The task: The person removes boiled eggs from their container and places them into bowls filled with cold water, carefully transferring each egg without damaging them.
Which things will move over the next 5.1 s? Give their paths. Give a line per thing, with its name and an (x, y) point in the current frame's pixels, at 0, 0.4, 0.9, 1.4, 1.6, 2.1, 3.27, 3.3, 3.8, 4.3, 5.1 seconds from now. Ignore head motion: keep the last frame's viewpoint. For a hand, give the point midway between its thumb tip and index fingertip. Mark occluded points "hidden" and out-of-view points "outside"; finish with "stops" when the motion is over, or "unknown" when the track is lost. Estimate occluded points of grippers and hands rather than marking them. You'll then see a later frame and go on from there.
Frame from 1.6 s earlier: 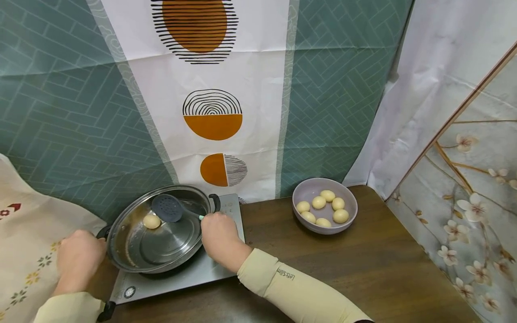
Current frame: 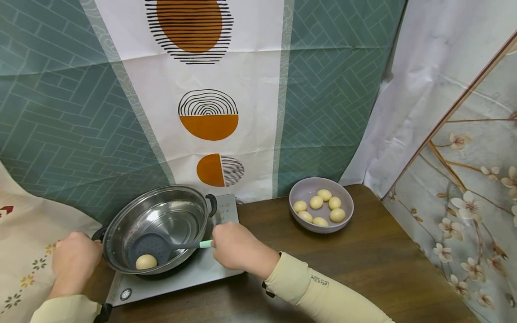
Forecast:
gray slotted spoon with mint green handle: (173, 247) (174, 246) (173, 230) (181, 223) (182, 225) (186, 220) (243, 192) (245, 192) (272, 187) (301, 186) (324, 192)
pale boiled egg: (146, 262) (154, 260) (151, 240) (160, 233) (161, 234) (165, 230) (224, 196) (225, 195) (254, 188) (284, 186) (309, 190)
right hand: (215, 251) (217, 246) (220, 235) (226, 232) (228, 234) (232, 229) (292, 213) (293, 213) (318, 211) (342, 213) (359, 220)

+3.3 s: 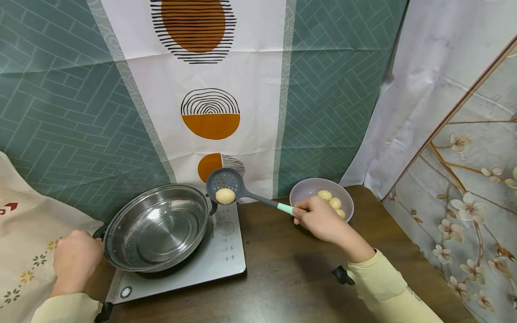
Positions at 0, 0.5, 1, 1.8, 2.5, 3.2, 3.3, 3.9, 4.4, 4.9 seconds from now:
gray slotted spoon with mint green handle: (245, 193) (273, 189) (301, 189) (325, 195) (328, 198) (328, 192) (328, 192) (325, 192) (299, 195) (274, 210)
pale boiled egg: (225, 196) (254, 189) (284, 188) (309, 193) (311, 198) (313, 212) stops
right hand: (293, 215) (317, 215) (342, 217) (360, 224) (362, 225) (365, 223) (365, 223) (361, 226) (334, 231) (305, 243)

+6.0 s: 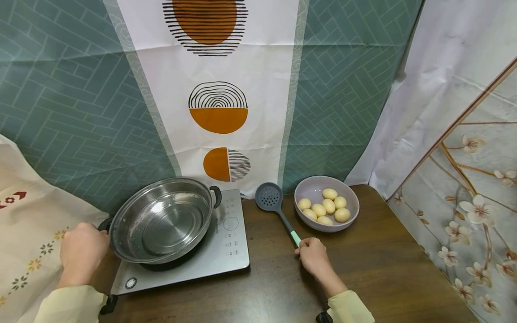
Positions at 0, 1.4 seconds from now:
right hand: (298, 246) (283, 258)

